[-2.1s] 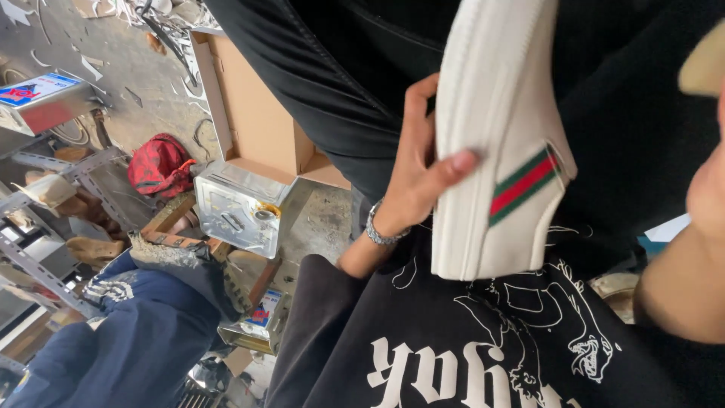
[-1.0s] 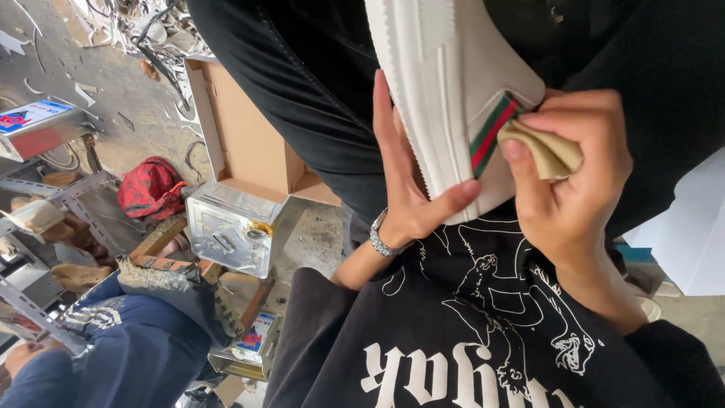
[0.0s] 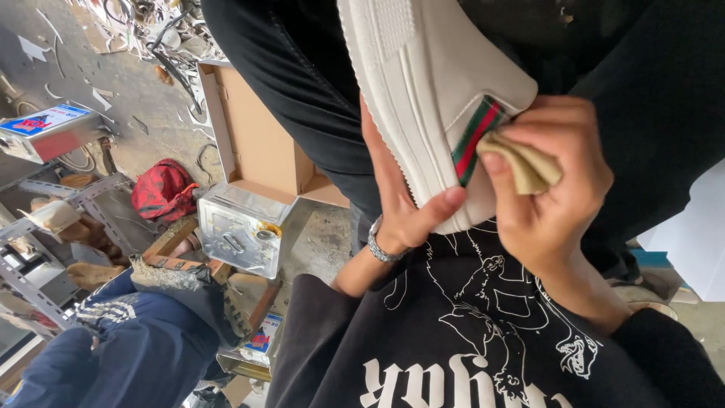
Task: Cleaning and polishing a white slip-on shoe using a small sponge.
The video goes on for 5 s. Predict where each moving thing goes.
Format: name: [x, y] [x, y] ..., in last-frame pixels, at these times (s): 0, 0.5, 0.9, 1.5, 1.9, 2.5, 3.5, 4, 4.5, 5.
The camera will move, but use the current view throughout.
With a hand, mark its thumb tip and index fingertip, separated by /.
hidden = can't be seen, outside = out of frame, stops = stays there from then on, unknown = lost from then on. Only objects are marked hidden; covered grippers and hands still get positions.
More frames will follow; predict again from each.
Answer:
white slip-on shoe with green and red stripes: [433, 79] [430, 97] [427, 100] [321, 126] [303, 111] [432, 70] [455, 82] [416, 50] [344, 61] [364, 102]
small folded beige sponge: [523, 161] [682, 137] [563, 182] [499, 186] [483, 182] [603, 160] [552, 172] [473, 187] [449, 192] [559, 185]
left hand: [454, 190]/[358, 92] [433, 203]/[380, 99] [454, 207]/[389, 123] [423, 222]/[349, 194] [415, 211]/[345, 184] [433, 148]/[386, 61] [476, 164]/[367, 69] [405, 105]/[352, 34] [357, 120]/[333, 82] [400, 175]/[363, 125]
right hand: [491, 153]/[507, 136] [703, 146]/[686, 117] [527, 185]/[533, 168] [474, 181]/[483, 165] [461, 172]/[468, 157] [551, 150]/[567, 134] [540, 148]/[557, 128] [485, 161]/[463, 160] [445, 175]/[440, 172] [502, 179]/[523, 158]

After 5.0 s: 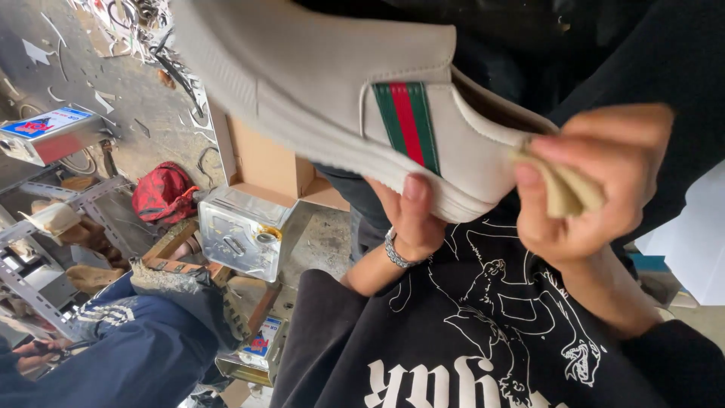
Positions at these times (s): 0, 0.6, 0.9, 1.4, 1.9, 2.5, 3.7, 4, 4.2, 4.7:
white slip-on shoe with green and red stripes: [368, 102] [352, 110] [440, 135] [562, 181] [557, 213] [532, 154] [499, 141] [506, 149] [503, 143] [507, 152]
small folded beige sponge: [563, 185] [656, 68] [642, 130] outside [634, 115] [720, 29] [514, 170] [454, 209] [462, 196] outside
left hand: [403, 175]/[366, 125] [385, 194]/[363, 157] [420, 184]/[455, 141] [553, 277]/[458, 180] [553, 288]/[559, 207] [475, 182]/[550, 115] [462, 148]/[512, 93] [459, 143]/[512, 91] [459, 142]/[510, 90] [433, 138]/[500, 94]
right hand: [506, 178]/[526, 157] [615, 63]/[622, 44] [648, 125]/[631, 99] [724, 125]/[689, 101] [627, 124]/[595, 111] [675, 39]/outside [515, 138]/[519, 138] [481, 184]/[475, 177] [486, 168]/[490, 163] [670, 63]/[716, 38]

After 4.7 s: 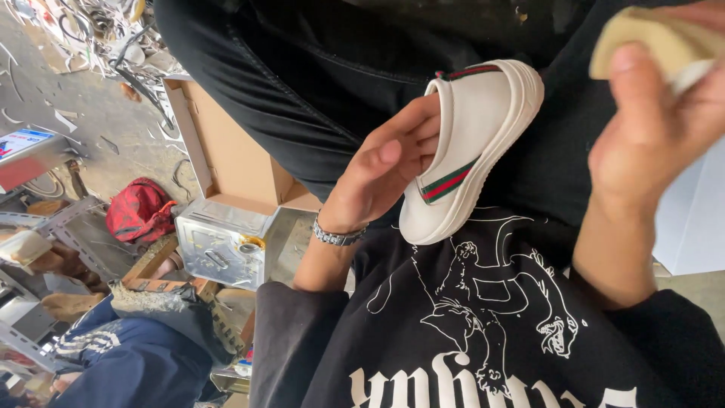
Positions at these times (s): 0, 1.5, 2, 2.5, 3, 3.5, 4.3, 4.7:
white slip-on shoe with green and red stripes: [470, 153] [494, 125] [524, 155] [482, 152] [441, 163] [417, 166] [377, 171] [373, 168]
small folded beige sponge: [659, 48] [629, 137] outside [580, 238] [490, 238] [442, 263] [535, 101] [506, 106]
left hand: [397, 146]/[460, 96] [497, 287]/[502, 178] [504, 276]/[505, 193] [518, 276]/[491, 222] [448, 272]/[421, 239] [396, 268]/[380, 247] [323, 250]/[321, 233] [305, 239]/[308, 217]
right hand: [612, 58]/[649, 33] [578, 138]/[619, 128] [718, 217]/[659, 219] [523, 232]/[534, 206] [455, 226]/[460, 212] [435, 232]/[426, 207] [505, 97]/[526, 91] [476, 106]/[496, 93]

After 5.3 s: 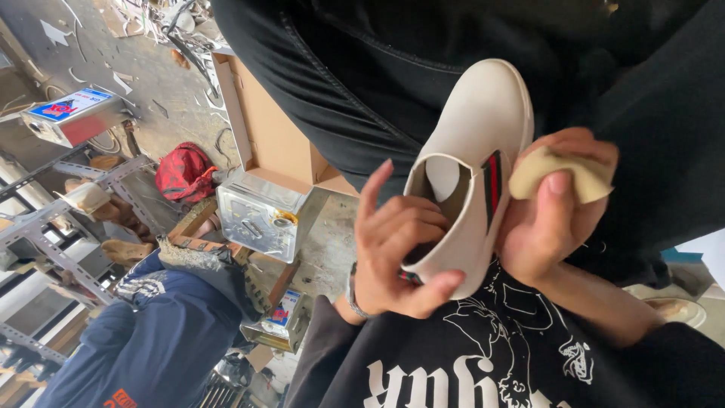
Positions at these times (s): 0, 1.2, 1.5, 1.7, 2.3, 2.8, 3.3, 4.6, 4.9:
white slip-on shoe with green and red stripes: [470, 170] [495, 190] [497, 194] [494, 191] [504, 192] [524, 152] [520, 152] [555, 162] [570, 160]
small folded beige sponge: [561, 173] [523, 256] [510, 275] [509, 258] [518, 280] [674, 252] [560, 223] [708, 196] [704, 285]
left hand: [449, 271]/[435, 242] [452, 312]/[487, 240] [453, 306]/[490, 236] [457, 311]/[489, 236] [471, 317]/[497, 229] [489, 242]/[491, 186] [491, 219]/[506, 198] [539, 282]/[556, 204] [533, 281]/[560, 208]
right hand: [559, 180]/[557, 159] [496, 251]/[511, 254] [493, 253]/[508, 252] [495, 246]/[511, 246] [508, 250]/[517, 249] [626, 254]/[657, 224] [524, 223]/[538, 209] [720, 206]/[689, 226] [682, 320]/[699, 269]

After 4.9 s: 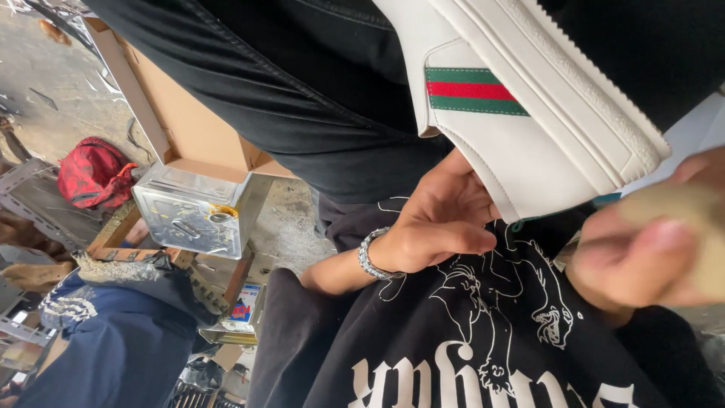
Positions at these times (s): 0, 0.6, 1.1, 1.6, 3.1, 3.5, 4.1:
white slip-on shoe with green and red stripes: [521, 96] [541, 71] [547, 62] [472, 97] [498, 73] [488, 77] [479, 65]
small folded beige sponge: [677, 221] [656, 236] [555, 225] [586, 173] [530, 156] [651, 20] [578, 110]
left hand: [491, 242]/[514, 155] [516, 241]/[555, 138] [527, 235]/[558, 148] [459, 195]/[465, 162] [493, 177]/[477, 161] [485, 169]/[455, 151] [472, 161]/[447, 180]
right hand: [651, 263]/[676, 204] [622, 248]/[637, 213] [528, 235]/[531, 201] [543, 160]/[572, 154] [511, 127]/[525, 126] [580, 35]/[613, 9] [533, 101]/[561, 89]

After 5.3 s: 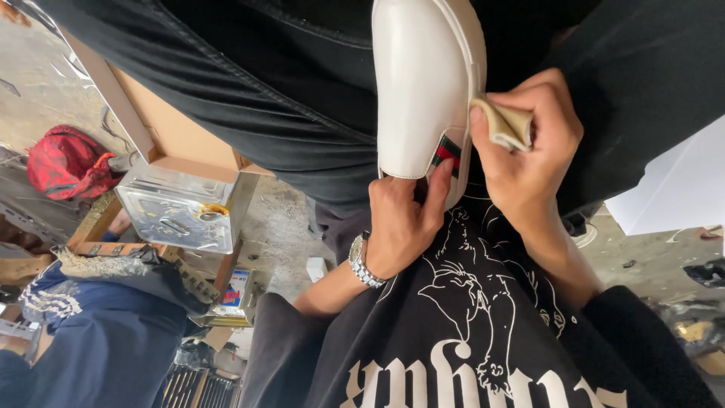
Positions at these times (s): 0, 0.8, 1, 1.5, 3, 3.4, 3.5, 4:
small folded beige sponge: [505, 122] [512, 103] [520, 76] [517, 98] [482, 166] [472, 52] [463, 179] [482, 115]
left hand: [446, 168]/[429, 187] [450, 169]/[438, 182] [451, 169]/[443, 172] [450, 169]/[443, 172] [437, 162]/[420, 193] [446, 173]/[408, 199] [433, 178]/[406, 201] [422, 192]/[399, 196]
right hand: [474, 98]/[493, 100] [476, 89]/[496, 92] [479, 76]/[501, 79] [480, 84]/[504, 90] [452, 143]/[464, 143] [439, 58]/[446, 57] [438, 162]/[451, 153] [454, 93]/[463, 78]

